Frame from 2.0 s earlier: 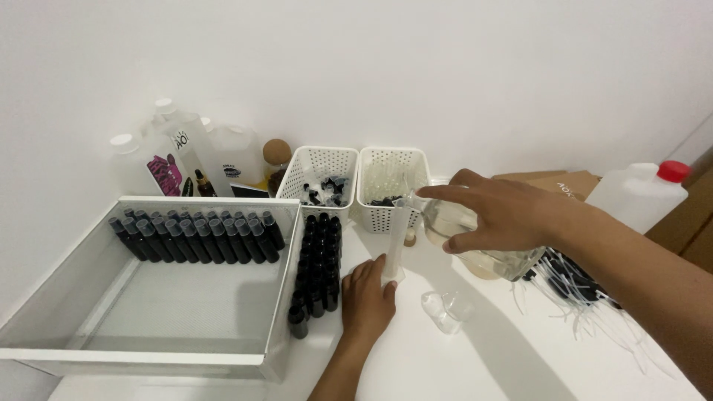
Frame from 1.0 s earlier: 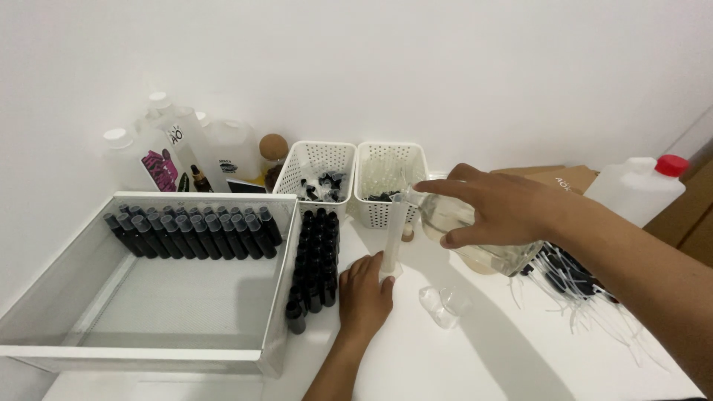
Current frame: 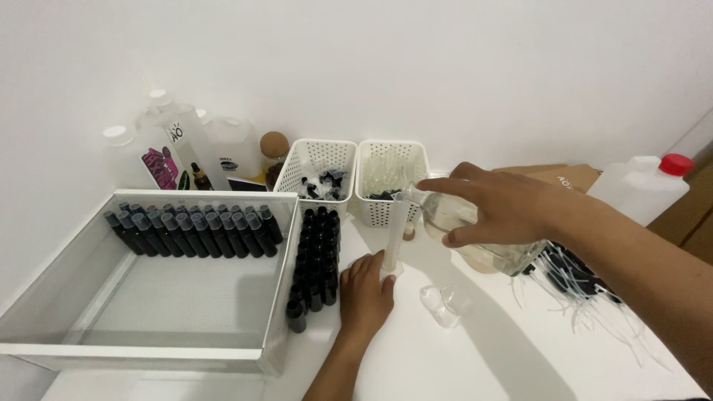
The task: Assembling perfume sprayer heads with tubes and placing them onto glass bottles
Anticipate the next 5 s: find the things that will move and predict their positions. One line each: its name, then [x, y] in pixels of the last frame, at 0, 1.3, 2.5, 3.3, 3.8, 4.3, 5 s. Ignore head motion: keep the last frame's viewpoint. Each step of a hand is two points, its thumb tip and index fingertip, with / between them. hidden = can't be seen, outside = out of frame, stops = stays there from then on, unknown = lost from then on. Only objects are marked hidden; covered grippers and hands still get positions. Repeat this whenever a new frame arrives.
clear glass bottle of yellowish liquid: [472, 225] [471, 225] [473, 224] [443, 237] stops
plastic squeeze wash bottle: hidden hidden hidden [511, 218] [511, 218] [511, 218] [509, 240]
right hand: [449, 240]/[419, 184] [448, 240]/[419, 183] [449, 240]/[418, 183] [433, 257]/[439, 201] [432, 249]/[446, 203] [510, 240]/[524, 231] [482, 269]/[523, 232]

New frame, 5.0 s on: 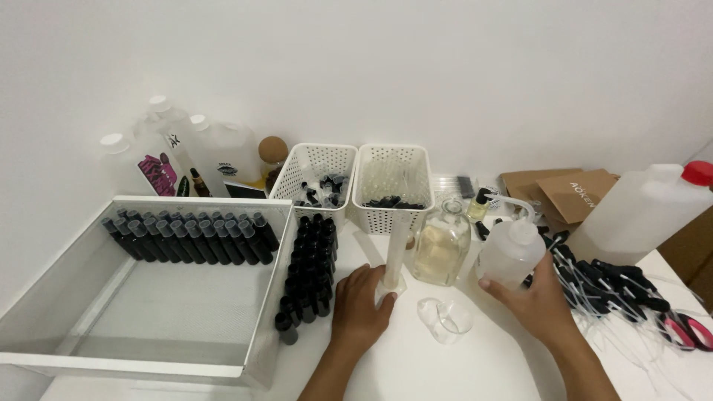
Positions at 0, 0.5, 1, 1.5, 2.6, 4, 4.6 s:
plastic squeeze wash bottle: [509, 254] [518, 263] [505, 268] [506, 267] stops
right hand: [483, 281]/[529, 243] [509, 292]/[538, 241] [494, 299]/[524, 253] [497, 297]/[523, 259] [505, 295]/[532, 265] stops

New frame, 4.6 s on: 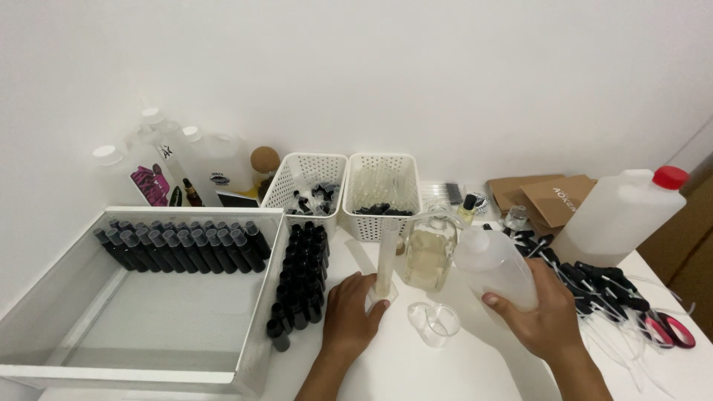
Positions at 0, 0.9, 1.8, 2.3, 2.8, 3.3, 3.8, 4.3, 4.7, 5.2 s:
plastic squeeze wash bottle: [495, 270] [493, 269] [491, 270] [492, 254] [478, 246] stops
plastic graduated cylinder: [387, 257] [387, 257] [387, 257] [387, 257] [387, 257] [387, 257] [387, 257] [386, 259] [418, 260] [422, 257]
small clear beaker: [433, 322] [433, 322] [433, 322] [433, 322] [433, 322] [433, 322] [404, 303] [348, 281] [352, 280] [376, 275]
left hand: [385, 303]/[378, 282] [385, 302]/[378, 281] [384, 303]/[377, 282] [383, 301]/[376, 275] [370, 299]/[372, 270] [355, 295]/[365, 267] [411, 327]/[388, 281] [366, 293]/[346, 268] [363, 296]/[348, 266] [389, 293]/[372, 261]
right hand: [490, 297]/[515, 270] [488, 296]/[512, 269] [480, 299]/[506, 260] [475, 274]/[502, 253] [496, 263]/[550, 241] [445, 334]/[458, 288] [401, 315]/[412, 283] [387, 248]/[397, 224] [419, 241]/[415, 232] [435, 271]/[433, 247]

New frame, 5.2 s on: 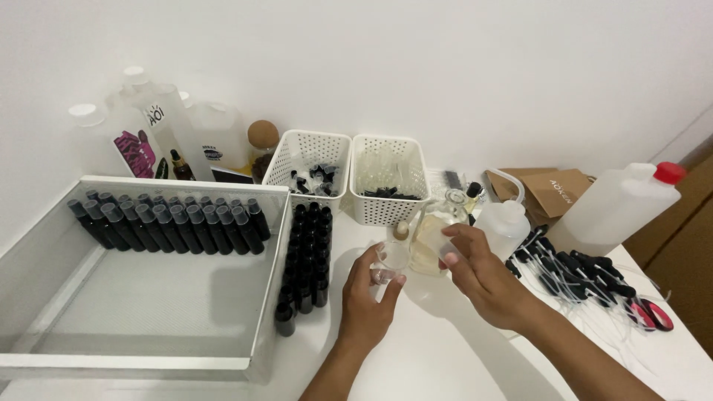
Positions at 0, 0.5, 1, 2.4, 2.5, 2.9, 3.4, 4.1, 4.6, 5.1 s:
right hand: [452, 257]/[445, 234] [441, 262]/[432, 243] [443, 260]/[434, 236] [436, 257]/[425, 234] stops

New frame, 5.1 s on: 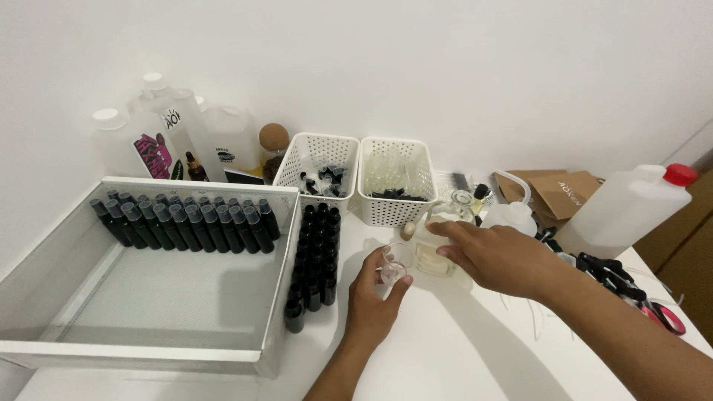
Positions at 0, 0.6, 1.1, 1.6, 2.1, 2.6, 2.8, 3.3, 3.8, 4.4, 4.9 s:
plastic graduated cylinder: [437, 242] [436, 241] [434, 243] [426, 253] [418, 258] [423, 256] [410, 236] [416, 223] [421, 227] stops
small clear beaker: [394, 263] [395, 262] [395, 263] [395, 266] [392, 267] [382, 256] [375, 257] [380, 259] [424, 284] [490, 275] [482, 269]
slim black perfume bottle: [293, 316] [293, 316] [293, 316] [293, 316] [293, 316] [293, 316] [293, 316] [293, 316] [293, 316] [328, 317] [360, 318]
left hand: [406, 278]/[389, 248] [407, 279]/[389, 248] [407, 278]/[391, 248] [405, 280]/[391, 246] [403, 280]/[391, 246] [395, 267]/[375, 243] [389, 268]/[365, 241] [394, 272]/[368, 242] [429, 310]/[404, 259] [299, 299]/[282, 285] [298, 320]/[292, 314]
right hand: [444, 252]/[433, 229] [443, 253]/[431, 228] [440, 255]/[428, 233] [431, 268]/[422, 247] [435, 272]/[424, 252] [413, 245]/[413, 239] [402, 228]/[405, 214] [413, 212]/[437, 179] [412, 299]/[422, 271] [475, 288]/[488, 260] [469, 287]/[478, 255]

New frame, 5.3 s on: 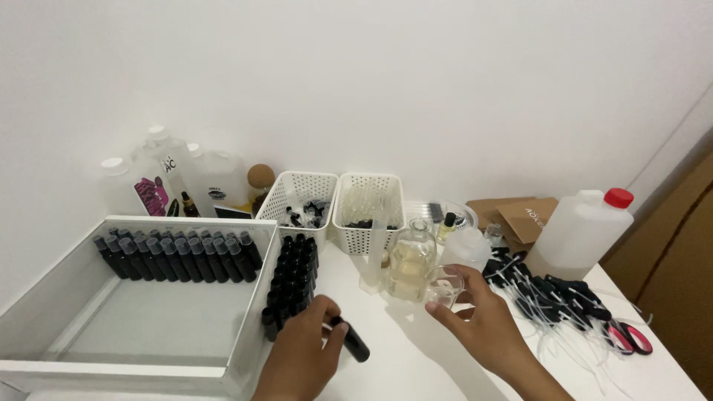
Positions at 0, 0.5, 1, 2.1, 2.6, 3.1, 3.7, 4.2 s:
small clear beaker: [443, 287] [446, 279] [431, 265] [403, 203] [389, 201] [384, 199] [379, 197] [377, 197]
slim black perfume bottle: [350, 339] [352, 257] [326, 218] [370, 230] [367, 230] [365, 229] stops
left hand: [344, 327]/[339, 322] [338, 237]/[345, 230] [323, 207]/[336, 193] [375, 242]/[377, 217] [372, 240]/[374, 217] [371, 238]/[373, 217] stops
right hand: [431, 307]/[446, 272] [432, 295]/[448, 267] [418, 280]/[431, 253] [408, 222]/[403, 183] [406, 220]/[389, 181] [402, 215]/[381, 179] [400, 213]/[377, 177] [400, 213]/[375, 178]

